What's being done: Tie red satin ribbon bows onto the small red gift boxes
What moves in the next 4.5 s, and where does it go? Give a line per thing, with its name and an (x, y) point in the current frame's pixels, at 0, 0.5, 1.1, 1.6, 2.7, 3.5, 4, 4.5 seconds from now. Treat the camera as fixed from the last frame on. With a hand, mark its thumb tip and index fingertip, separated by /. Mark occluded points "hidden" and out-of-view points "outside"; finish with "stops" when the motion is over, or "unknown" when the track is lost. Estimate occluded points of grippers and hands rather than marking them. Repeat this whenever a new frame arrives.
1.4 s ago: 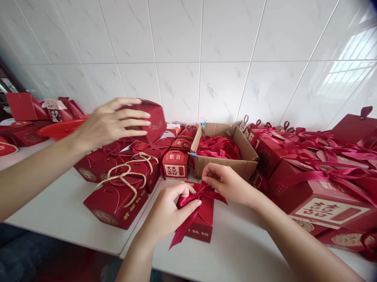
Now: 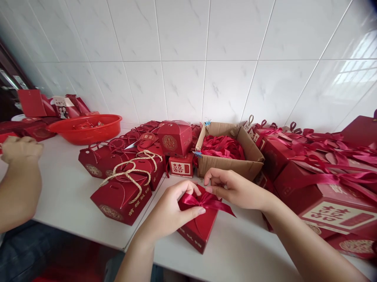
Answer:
small red gift box with a tied satin bow: (198, 221) (197, 222) (194, 226) (191, 229) (194, 222) (194, 222) (277, 268) hidden
left hand: (203, 207)/(191, 203) (198, 192)/(191, 202) (196, 186)/(189, 202) (195, 186)/(189, 201) (186, 180)/(188, 193) (189, 181)/(190, 193) (209, 200)/(211, 200) (231, 220)/(229, 218)
right hand: (207, 188)/(208, 188) (197, 204)/(199, 202) (196, 206)/(200, 206) (199, 208)/(203, 206) (216, 208)/(223, 204) (215, 256)/(233, 189) outside/(348, 271) unknown

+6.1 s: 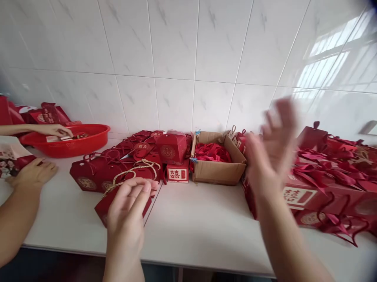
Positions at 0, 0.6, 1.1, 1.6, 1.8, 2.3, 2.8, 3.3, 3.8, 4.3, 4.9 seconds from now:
small red gift box with rounded top flaps: (171, 146) (168, 147) (170, 149) (168, 150) (167, 151) (189, 191) (188, 200) (188, 204) (183, 219) (190, 204) (191, 199)
left hand: (149, 184)/(147, 185) (153, 183)/(151, 188) (157, 180)/(153, 185) (161, 179)/(157, 182) (162, 177)/(150, 169) (175, 189)/(173, 182) (175, 200)/(174, 201) (174, 203)/(174, 205) (174, 210)/(172, 212) (185, 192)/(182, 192) (190, 184)/(181, 179)
right hand: (249, 143)/(292, 106) (170, 150)/(183, 132) (169, 151)/(176, 138) unknown

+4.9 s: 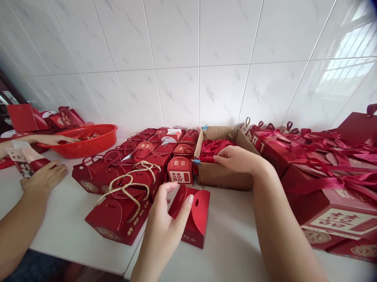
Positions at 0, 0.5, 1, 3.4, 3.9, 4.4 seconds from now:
small red gift box with rounded top flaps: (190, 215) (192, 216) (192, 217) (187, 230) (187, 230) (195, 221)
red satin ribbon: hidden (223, 141) (246, 114) (236, 190) (262, 194) (298, 243)
left hand: (189, 195)/(179, 187) (192, 199)/(184, 185) (194, 204)/(191, 188) (74, 224)/(75, 223) (144, 216)/(158, 221) (189, 208)/(195, 203)
right hand: (214, 158)/(227, 165) (226, 133)/(224, 142) (266, 112)/(259, 90) unknown

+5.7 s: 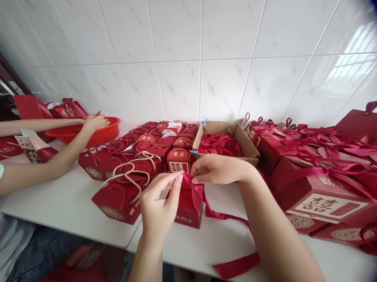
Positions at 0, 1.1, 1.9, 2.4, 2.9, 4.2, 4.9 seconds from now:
red satin ribbon: (217, 215) (220, 212) (218, 213) (218, 212) (214, 207) (155, 188) (161, 190)
left hand: (181, 179)/(184, 174) (166, 176)/(167, 177) (165, 177)/(166, 177) (164, 177)/(166, 182) (155, 174)/(155, 180) (35, 200)/(53, 195) (30, 203)/(51, 200)
right hand: (195, 181)/(194, 184) (183, 179)/(191, 179) (179, 183)/(187, 183) (176, 184)/(180, 187) (179, 179)/(182, 184) (214, 183)/(229, 184) (219, 163)/(238, 174)

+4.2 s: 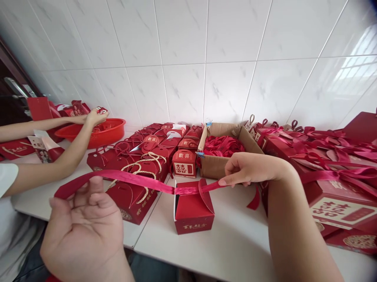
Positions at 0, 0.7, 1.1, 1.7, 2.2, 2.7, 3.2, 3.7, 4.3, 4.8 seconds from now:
small red gift box with rounded top flaps: (193, 210) (193, 210) (193, 210) (200, 222) (218, 229) (245, 219) (236, 194) (223, 193) stops
red satin ribbon: (165, 188) (171, 190) (183, 186) (197, 193) (218, 148) (240, 139) (234, 135) (217, 140) (216, 143) (213, 140)
left hand: (54, 197)/(71, 192) (49, 199)/(69, 196) (69, 166)/(85, 162) (168, 87)/(176, 100) (235, 81)/(229, 102) (247, 114)/(236, 121) (238, 113)/(232, 111) (229, 109)/(226, 112) (222, 107)/(217, 112) (216, 105)/(213, 108)
right hand: (221, 184)/(236, 186) (228, 164)/(247, 175) (229, 138)/(235, 150) (220, 141)/(211, 124) (216, 128)/(216, 130) (238, 119)/(235, 120) (231, 121)/(232, 118) (233, 122)/(231, 113) (258, 114)/(260, 98) (268, 110)/(267, 94)

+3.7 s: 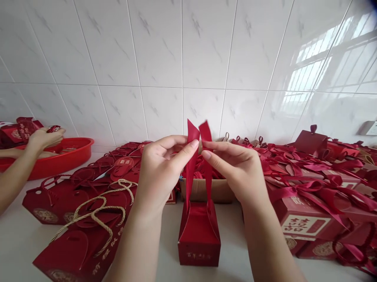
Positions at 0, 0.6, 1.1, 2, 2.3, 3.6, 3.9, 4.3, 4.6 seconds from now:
red satin ribbon: (191, 174) (190, 177) (187, 174) (183, 176) (187, 177) (194, 172) (199, 171) (201, 170) (210, 169)
left hand: (200, 143)/(198, 145) (194, 141)/(190, 144) (187, 139)/(185, 141) (182, 140)/(182, 141) (192, 142)/(192, 143) (207, 152)/(205, 150) (207, 157)/(204, 156) (210, 157)/(200, 152) (214, 167)/(214, 173)
right hand: (205, 155)/(203, 145) (227, 147)/(226, 133) (234, 143)/(231, 130) (227, 144)/(226, 132) (224, 145)/(226, 133) (208, 161)/(207, 138) (206, 151)/(206, 169) (209, 148)/(209, 163) (215, 146)/(213, 160)

